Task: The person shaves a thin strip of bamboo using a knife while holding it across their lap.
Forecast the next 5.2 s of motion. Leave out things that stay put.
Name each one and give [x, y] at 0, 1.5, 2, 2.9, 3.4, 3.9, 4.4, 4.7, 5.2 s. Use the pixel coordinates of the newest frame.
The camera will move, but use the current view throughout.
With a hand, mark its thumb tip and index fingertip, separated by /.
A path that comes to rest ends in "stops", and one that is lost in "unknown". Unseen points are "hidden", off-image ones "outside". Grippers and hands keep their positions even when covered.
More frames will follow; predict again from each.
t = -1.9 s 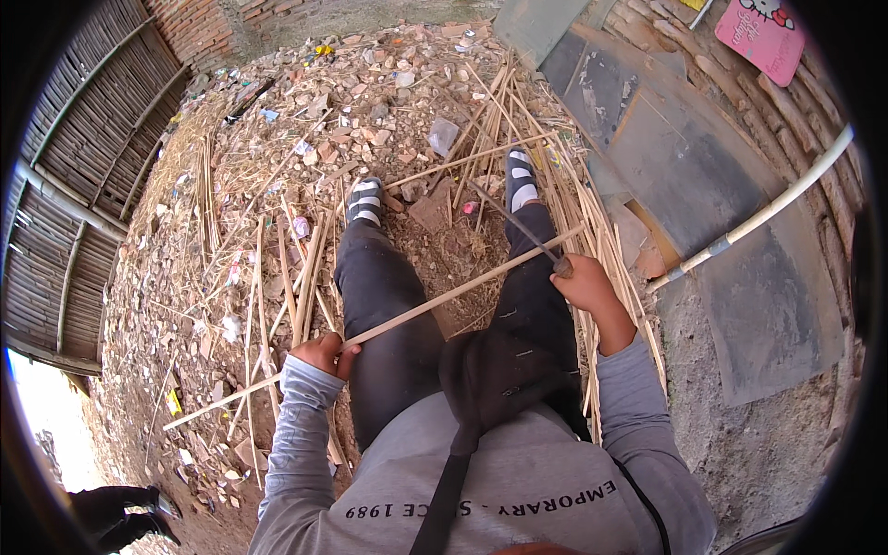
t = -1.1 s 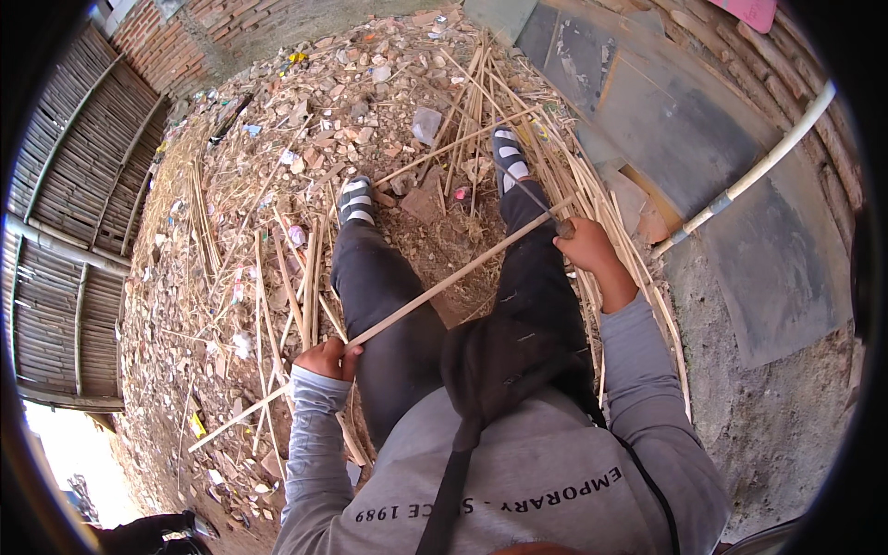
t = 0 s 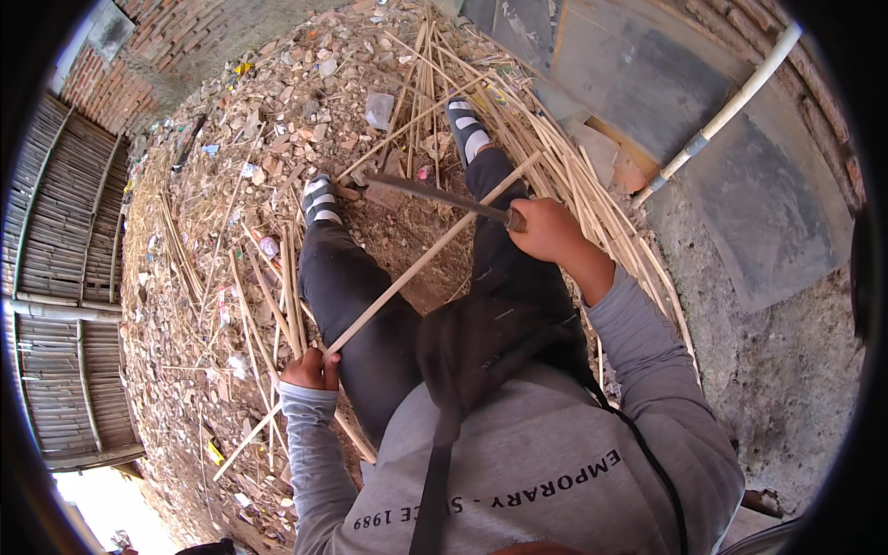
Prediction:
thin bamboo strip: [379, 302] [377, 297] [375, 298] [374, 301] [373, 303] [360, 290] [374, 293] [378, 311] [384, 307]
long knife with wooden handle: [444, 197] [513, 161] [512, 152] [469, 151] [460, 170] [582, 203] [518, 192] [440, 219] [437, 232]
right hand: [518, 221]/[523, 216] [533, 202]/[538, 196] [525, 194]/[530, 190] [524, 196]/[528, 192] [530, 199]/[534, 193] [573, 232]/[581, 225] [547, 254]/[558, 243] [503, 262]/[512, 249] [508, 261]/[517, 250]

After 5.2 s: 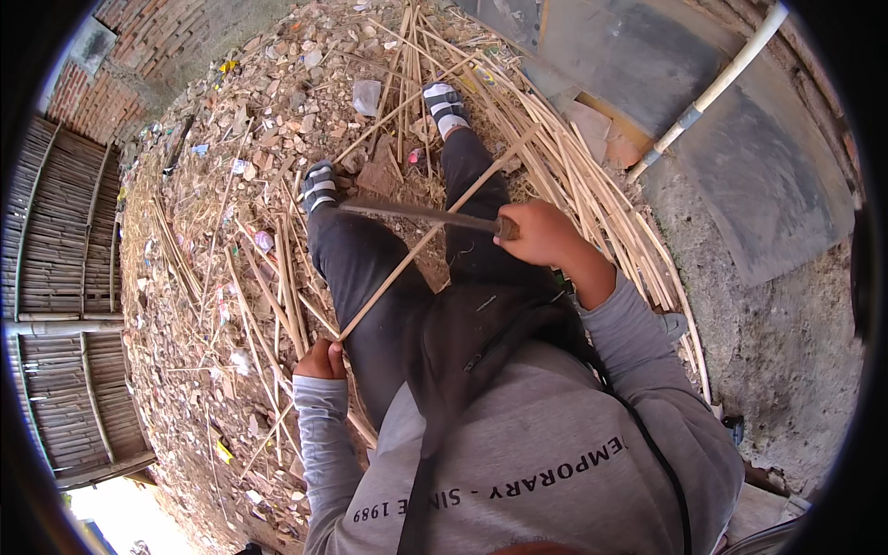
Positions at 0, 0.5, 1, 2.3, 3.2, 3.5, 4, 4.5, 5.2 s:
long knife with wooden handle: [427, 214] [465, 150] [446, 163] [428, 204] [471, 159] [494, 152] [481, 161] [459, 186] [465, 177]
right hand: [500, 239]/[509, 228] [513, 197]/[519, 190] [509, 204]/[512, 196] [500, 226]/[509, 217] [496, 194]/[500, 187] [514, 187]/[516, 182] [516, 196]/[519, 189] [518, 213]/[524, 206] [527, 201]/[533, 194]

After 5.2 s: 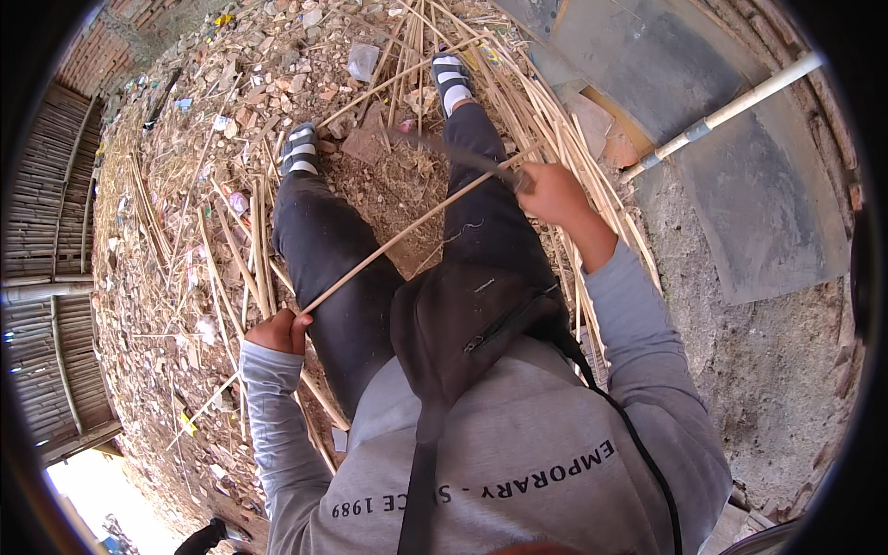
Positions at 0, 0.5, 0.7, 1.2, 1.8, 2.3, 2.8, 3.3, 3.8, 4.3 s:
long knife with wooden handle: [462, 155] [538, 141] [445, 151] [461, 153] [459, 152] [405, 193] [461, 178] [481, 125] [449, 135] [442, 161]
right hand: [525, 188]/[531, 183] [535, 170]/[540, 165] [517, 190]/[521, 181] [517, 187]/[523, 179] [493, 190]/[500, 181] [482, 209]/[491, 200] [484, 200]/[492, 192] [503, 170]/[509, 164] [498, 186]/[503, 180] [511, 191]/[517, 185]

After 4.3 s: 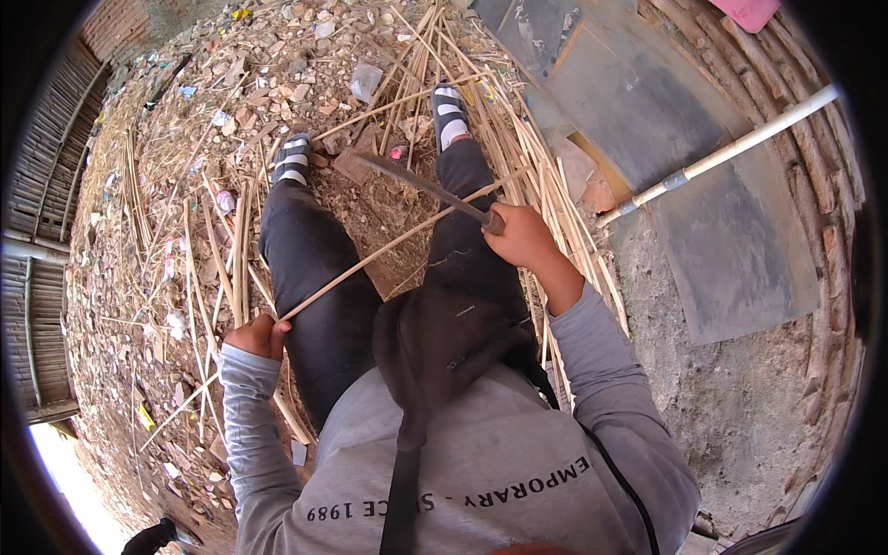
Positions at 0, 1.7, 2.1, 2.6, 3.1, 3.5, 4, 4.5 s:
long knife with wooden handle: [431, 189] [557, 186] [535, 198] [374, 159] [367, 199] [386, 180] [415, 167] [355, 221]
right hand: [493, 224]/[499, 219] [542, 215]/[550, 210] [514, 209]/[525, 212] [441, 212]/[450, 202] [453, 204]/[459, 199] [464, 201]/[472, 195] [475, 211]/[484, 205] [436, 238]/[442, 229]

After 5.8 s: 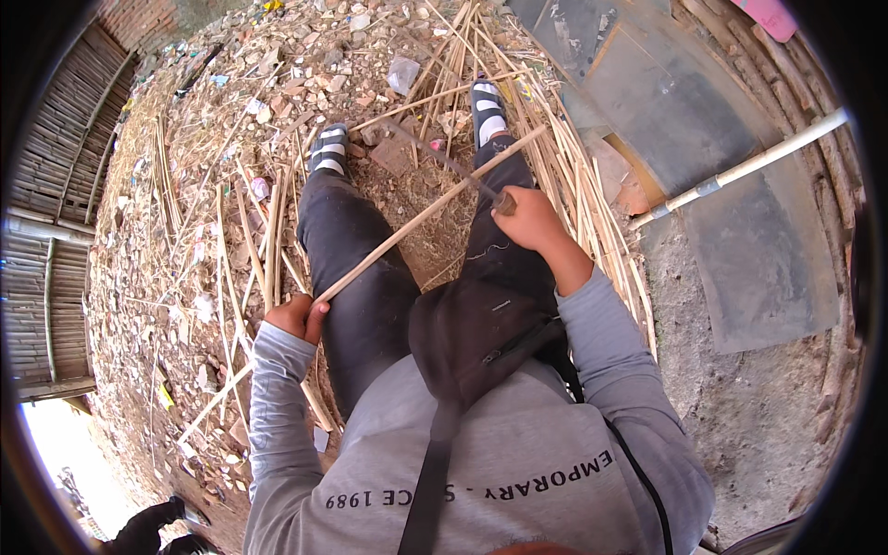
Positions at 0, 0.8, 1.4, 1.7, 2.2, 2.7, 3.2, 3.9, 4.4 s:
long knife with wooden handle: [447, 162] [449, 159] [416, 183] [422, 164] [423, 169] [407, 203] [407, 174] [408, 193] [464, 154]
right hand: [493, 216]/[500, 211] [497, 213]/[506, 208] [481, 220]/[486, 211] [486, 212]/[495, 204] [480, 224]/[488, 217] [483, 223]/[488, 217] [477, 207]/[486, 200] [486, 222]/[490, 216] [505, 207]/[509, 203]

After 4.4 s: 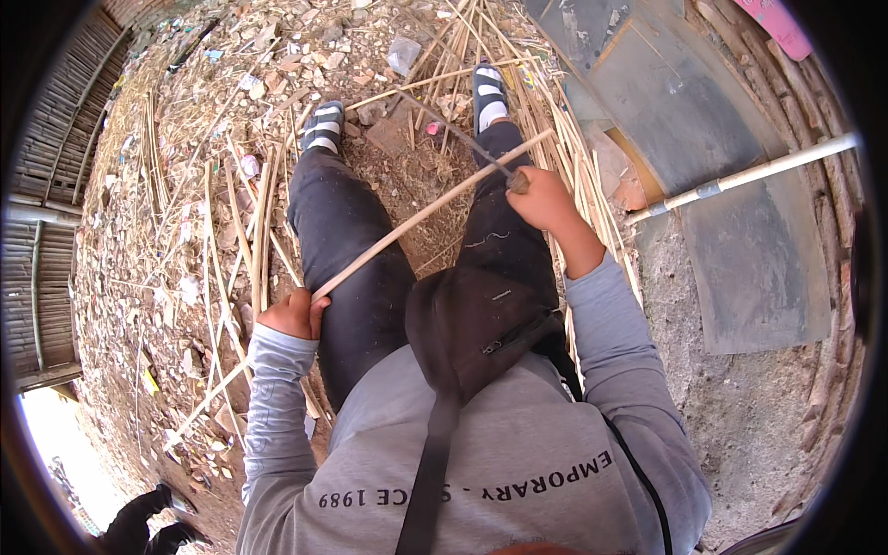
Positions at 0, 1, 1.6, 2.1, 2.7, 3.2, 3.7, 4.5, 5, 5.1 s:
long knife with wooden handle: [463, 137] [405, 167] [437, 146] [417, 141] [484, 141] [443, 132] [406, 177] [415, 175] [452, 156] [498, 149]
right hand: [504, 194]/[508, 191] [474, 217]/[483, 210] [491, 202]/[495, 195] [473, 202]/[481, 196] [499, 182]/[503, 177] [500, 190]/[505, 185] [489, 204]/[495, 200] [492, 208]/[500, 202] [497, 196]/[503, 190] [505, 183]/[509, 179]

